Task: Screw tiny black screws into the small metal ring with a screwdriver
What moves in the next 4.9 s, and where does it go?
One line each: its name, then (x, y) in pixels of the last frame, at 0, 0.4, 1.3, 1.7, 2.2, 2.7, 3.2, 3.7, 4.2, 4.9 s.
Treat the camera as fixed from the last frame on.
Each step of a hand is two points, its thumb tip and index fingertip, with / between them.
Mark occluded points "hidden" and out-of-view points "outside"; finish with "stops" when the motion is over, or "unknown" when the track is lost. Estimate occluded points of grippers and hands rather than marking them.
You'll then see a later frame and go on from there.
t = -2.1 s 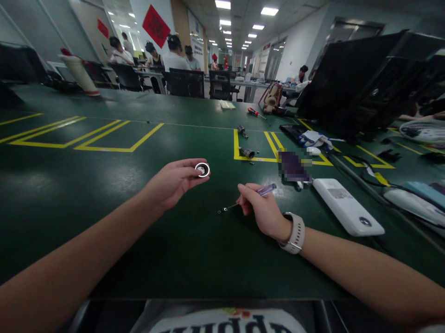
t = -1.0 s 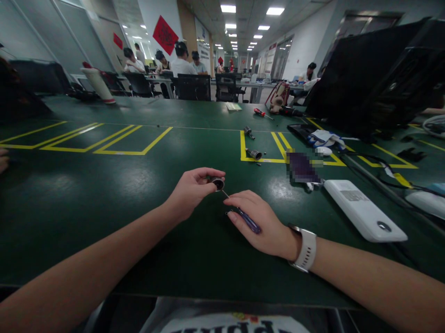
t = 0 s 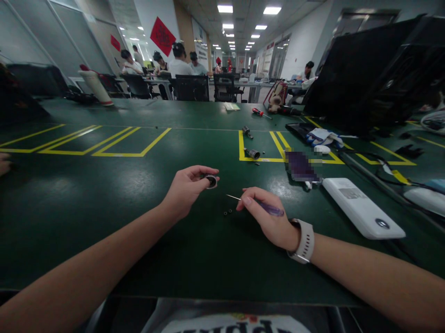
small cylindrical metal ring: (211, 181) (204, 176) (202, 172) (211, 179) (210, 179) (215, 185) (216, 187) (212, 182) stops
purple-handled screwdriver: (257, 204) (257, 202) (237, 213) (244, 194) (238, 193) (243, 196) (248, 191) (237, 185) (235, 187) (246, 191)
left hand: (217, 180)/(218, 173) (212, 176)/(211, 168) (206, 174)/(206, 165) (214, 182)/(215, 170) (212, 181)/(215, 170) (217, 187)/(220, 176) (220, 188)/(221, 178) (217, 184)/(216, 174) stops
right hand: (243, 199)/(240, 210) (244, 190)/(248, 211) (224, 210)/(224, 215) (232, 185)/(234, 202) (222, 189)/(228, 205) (229, 189)/(232, 205) (235, 181)/(236, 197) (225, 181)/(224, 192) (224, 184)/(221, 195) (233, 185)/(229, 195)

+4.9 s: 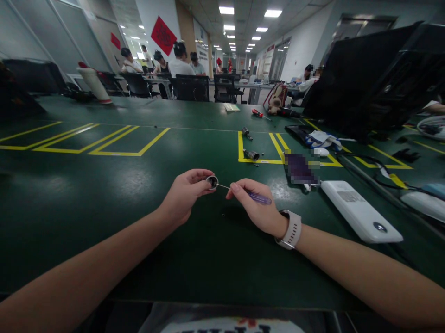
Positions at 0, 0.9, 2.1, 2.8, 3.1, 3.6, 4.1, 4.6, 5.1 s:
small cylindrical metal ring: (212, 182) (214, 187) (213, 188) (210, 180) (210, 180) (212, 180) (217, 185) (220, 191) (218, 191)
purple-handled screwdriver: (245, 193) (240, 202) (238, 208) (245, 198) (243, 201) (245, 202) (249, 204) (246, 207) (244, 213)
left hand: (216, 183)/(215, 175) (218, 185)/(219, 176) (219, 185)/(220, 178) (215, 184)/(212, 172) (215, 184)/(211, 172) (215, 184)/(212, 173) (221, 186)/(216, 177) (224, 190)/(221, 184) (221, 189)/(222, 184)
right hand: (233, 187)/(228, 197) (227, 197)/(224, 204) (225, 203)/(223, 206) (232, 185)/(241, 205) (229, 190)/(237, 210) (227, 190)/(233, 210) (237, 196)/(235, 207) (232, 199)/(232, 209) (229, 205)/(230, 212)

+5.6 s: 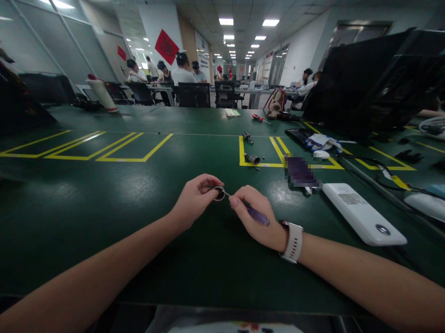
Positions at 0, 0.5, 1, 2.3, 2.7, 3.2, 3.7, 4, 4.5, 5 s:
small cylindrical metal ring: (218, 193) (205, 171) (200, 173) stops
purple-handled screwdriver: (245, 207) (238, 178) (223, 176) stops
left hand: (221, 192)/(223, 185) (212, 179)/(208, 170) (209, 177)/(205, 175) (208, 173)/(200, 176) stops
right hand: (233, 202)/(232, 210) (227, 174)/(231, 180) (214, 174)/(212, 177) (216, 172)/(212, 177) (215, 175)/(211, 178) (213, 176)/(210, 180) (215, 175)/(211, 178) stops

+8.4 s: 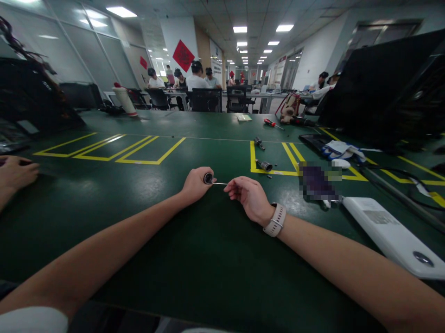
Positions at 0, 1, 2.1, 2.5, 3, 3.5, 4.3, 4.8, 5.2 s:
right hand: (234, 181)/(231, 185) (224, 189)/(221, 191) (227, 184)/(225, 188) (224, 187)/(222, 191) (230, 183)/(227, 187) (230, 183)/(229, 186) stops

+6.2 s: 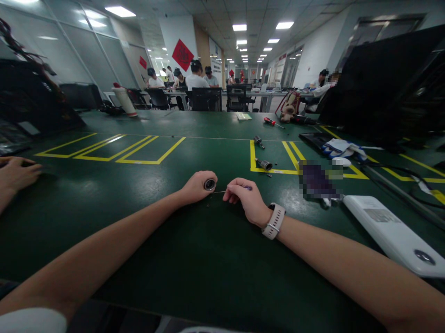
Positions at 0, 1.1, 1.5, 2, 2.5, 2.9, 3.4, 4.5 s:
right hand: (227, 186)/(227, 194) (223, 187)/(220, 191) (228, 181)/(225, 185) (227, 183)/(225, 187) (227, 182)/(225, 187) (228, 182)/(226, 185) (231, 181)/(228, 186) (230, 183)/(230, 190)

